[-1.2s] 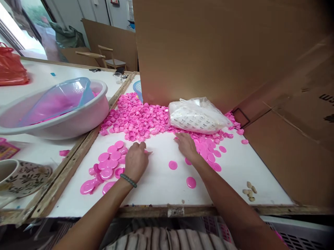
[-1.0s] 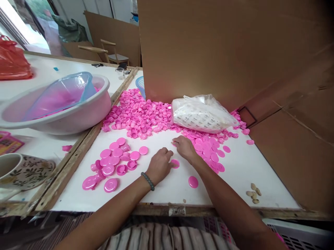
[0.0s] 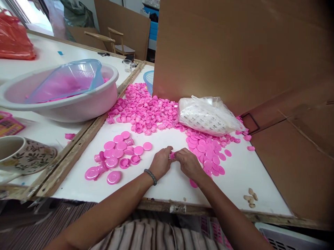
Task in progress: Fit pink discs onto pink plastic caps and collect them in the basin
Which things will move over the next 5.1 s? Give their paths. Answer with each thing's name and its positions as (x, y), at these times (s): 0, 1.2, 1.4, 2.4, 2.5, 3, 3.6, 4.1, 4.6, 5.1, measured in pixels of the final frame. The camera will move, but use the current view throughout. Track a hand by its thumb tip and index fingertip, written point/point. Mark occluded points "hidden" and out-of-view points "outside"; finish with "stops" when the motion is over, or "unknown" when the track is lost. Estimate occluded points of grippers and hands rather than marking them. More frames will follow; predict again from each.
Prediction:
pink disc: (172, 157) (171, 156) (171, 157) (171, 157) (168, 157) (158, 156) (145, 154) stops
pink plastic cap: (173, 155) (170, 158) (170, 158) (169, 159) (166, 159) hidden hidden hidden hidden hidden
pink disc: hidden hidden hidden (195, 160) (195, 160) (171, 154) (170, 152) (171, 158) (170, 157) (172, 156)
pink plastic cap: hidden hidden hidden hidden hidden hidden (177, 141) (178, 150) (171, 155) (172, 154)
left hand: (174, 159)/(174, 151) (173, 151)/(166, 153) (173, 151)/(166, 154) (169, 156)/(167, 154) (167, 156)/(166, 153) (152, 157)/(153, 156) (170, 153)/(168, 152) (172, 161)/(170, 155) (172, 159)/(172, 153) (170, 158)/(171, 152)
right hand: (180, 157)/(175, 161) (171, 158)/(171, 156) (171, 158)/(170, 153) (176, 167)/(176, 154) (183, 172)/(188, 156) (173, 149)/(171, 144) (176, 139)/(175, 143) (180, 151)/(176, 155) (177, 157)/(173, 162) (175, 155)/(172, 157)

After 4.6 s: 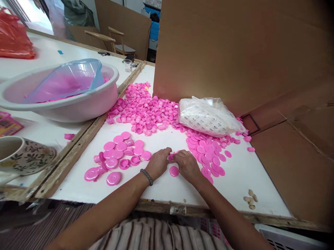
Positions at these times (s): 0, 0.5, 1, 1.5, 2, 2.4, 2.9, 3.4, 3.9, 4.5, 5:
pink disc: (171, 158) (172, 157) (168, 155) (169, 156) (169, 159) (168, 159) (160, 155) (151, 152) hidden hidden hidden
pink disc: hidden hidden hidden hidden hidden hidden (180, 153) (173, 153) (167, 152) stops
pink plastic cap: hidden hidden hidden hidden hidden hidden (175, 130) (179, 142) (183, 148) (166, 150) (168, 150)
left hand: (173, 160)/(172, 154) (170, 158)/(171, 153) (168, 153)/(165, 150) (167, 154)/(165, 151) (167, 157)/(164, 154) (166, 156)/(163, 155) (160, 152)/(160, 154) (177, 156)/(176, 158) (167, 155)/(167, 146) (168, 153)/(166, 143) (167, 151)/(167, 148)
right hand: (177, 158)/(174, 163) (176, 156)/(172, 158) (171, 156)/(168, 154) (169, 157)/(165, 154) (169, 159)/(168, 160) (168, 159)/(168, 161) (175, 132)/(174, 128) (178, 140)/(176, 143) (181, 146)/(181, 147) (171, 152)/(167, 155) (171, 149)/(168, 151)

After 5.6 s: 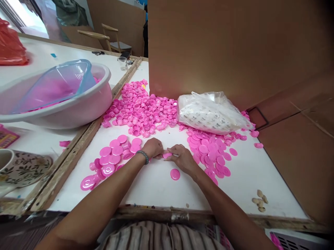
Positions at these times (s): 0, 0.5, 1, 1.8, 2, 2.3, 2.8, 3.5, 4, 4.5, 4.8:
pink disc: (167, 156) (162, 161) (160, 163) (151, 160) (149, 160) (146, 159) stops
pink plastic cap: (167, 157) (162, 162) (160, 164) hidden hidden hidden hidden hidden hidden hidden hidden
pink disc: (175, 174) (175, 174) (175, 174) (175, 174) (175, 174) (176, 171) (173, 169) (172, 165) (170, 164) (172, 170) (171, 174)
pink plastic cap: hidden hidden hidden (162, 129) (170, 139) (178, 152) (184, 158) (178, 158) (171, 163) (171, 172) (171, 175)
left hand: (167, 154)/(163, 153) (165, 156)/(160, 153) (158, 160)/(155, 156) (162, 162)/(160, 161) (162, 163)/(159, 159) (179, 176)/(177, 170) (172, 170)/(172, 168) (170, 168)/(170, 163) (169, 168)/(171, 158) (173, 170)/(168, 167) (173, 172)/(166, 170)
right hand: (166, 156)/(165, 153) (164, 161)/(163, 153) (158, 168)/(159, 164) (162, 131)/(161, 127) (166, 140)/(167, 136) (176, 149)/(177, 152) (186, 157)/(184, 157) (181, 159)/(179, 163) (177, 170)/(170, 164) (177, 168)/(173, 160) (171, 175)/(171, 171)

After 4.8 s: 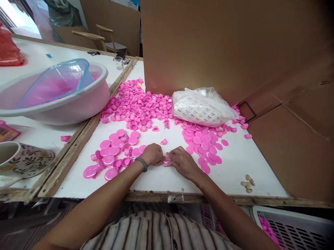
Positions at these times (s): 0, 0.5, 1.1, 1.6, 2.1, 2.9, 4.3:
pink disc: (167, 162) (167, 162) (165, 163) (150, 161) (144, 155) stops
pink plastic cap: (167, 163) (167, 163) (165, 165) (150, 163) hidden hidden hidden
pink disc: hidden hidden hidden (189, 151) (168, 153) (165, 152) (168, 158)
pink plastic cap: (164, 142) (164, 142) (164, 142) (164, 142) (164, 142) (166, 150) (168, 159)
left hand: (168, 161)/(162, 159) (169, 158)/(162, 157) (168, 163)/(161, 158) (150, 159)/(148, 156) (165, 161)/(164, 153) (163, 157)/(164, 145) (169, 155)/(163, 155)
right hand: (167, 162)/(167, 160) (167, 163)/(168, 159) (164, 166)/(164, 164) (188, 155)/(185, 150) (173, 146)/(169, 144) (171, 153)/(166, 154) (167, 160)/(170, 158)

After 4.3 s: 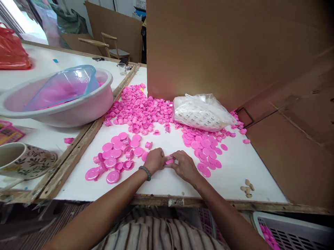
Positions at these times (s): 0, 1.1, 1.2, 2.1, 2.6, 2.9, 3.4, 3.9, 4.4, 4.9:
pink disc: (170, 161) (169, 166) (169, 165) (152, 158) (143, 155) stops
pink disc: hidden (184, 155) (184, 155) (184, 155) (169, 158) (168, 156) (166, 157) (168, 158) (168, 163) (168, 163)
pink plastic cap: hidden hidden hidden (157, 133) (173, 146) (172, 150) (167, 155) (168, 156) (169, 161) (169, 162)
left hand: (170, 158)/(164, 158) (172, 162)/(163, 161) (172, 160)/(164, 161) (147, 153)/(150, 153) (168, 161)/(169, 151) (166, 160)/(167, 149) (164, 159)/(165, 148) (167, 161)/(166, 153) (167, 165)/(169, 154) (164, 165)/(169, 154)
right hand: (168, 163)/(171, 161) (167, 167)/(168, 164) (167, 166)/(167, 163) (157, 134)/(153, 134) (173, 147)/(172, 147) (174, 151)/(171, 154) (173, 159)/(165, 156) (172, 156)/(168, 157) (174, 164)/(170, 165) (176, 165)/(171, 167)

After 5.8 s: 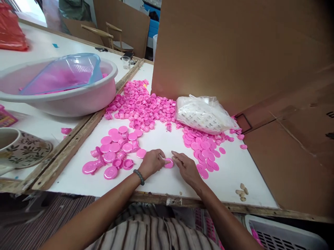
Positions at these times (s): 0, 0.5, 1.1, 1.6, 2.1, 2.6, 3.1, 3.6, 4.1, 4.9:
pink disc: (169, 163) (167, 164) (168, 166) (167, 166) (155, 160) (144, 154) (144, 154) (144, 154) (144, 154) hidden
pink plastic cap: (169, 127) (169, 127) (169, 127) (169, 127) (169, 127) (170, 133) (171, 142) (169, 144) (171, 143) (165, 146)
left hand: (169, 161)/(165, 159) (168, 162)/(164, 160) (172, 164)/(164, 159) (168, 162)/(165, 159) (152, 158)/(154, 159) (166, 149)/(168, 145) (168, 145)/(170, 139) (166, 147)/(169, 141) (167, 146)/(170, 139) (167, 144)/(161, 143)
right hand: (174, 160)/(169, 154) (168, 164)/(169, 165) (167, 170)/(165, 164) (169, 166)/(168, 160) (174, 146)/(174, 150) (170, 132)/(172, 137) (173, 143)/(171, 146) (173, 149)/(167, 142) (173, 143)/(169, 145) (167, 146)/(171, 147)

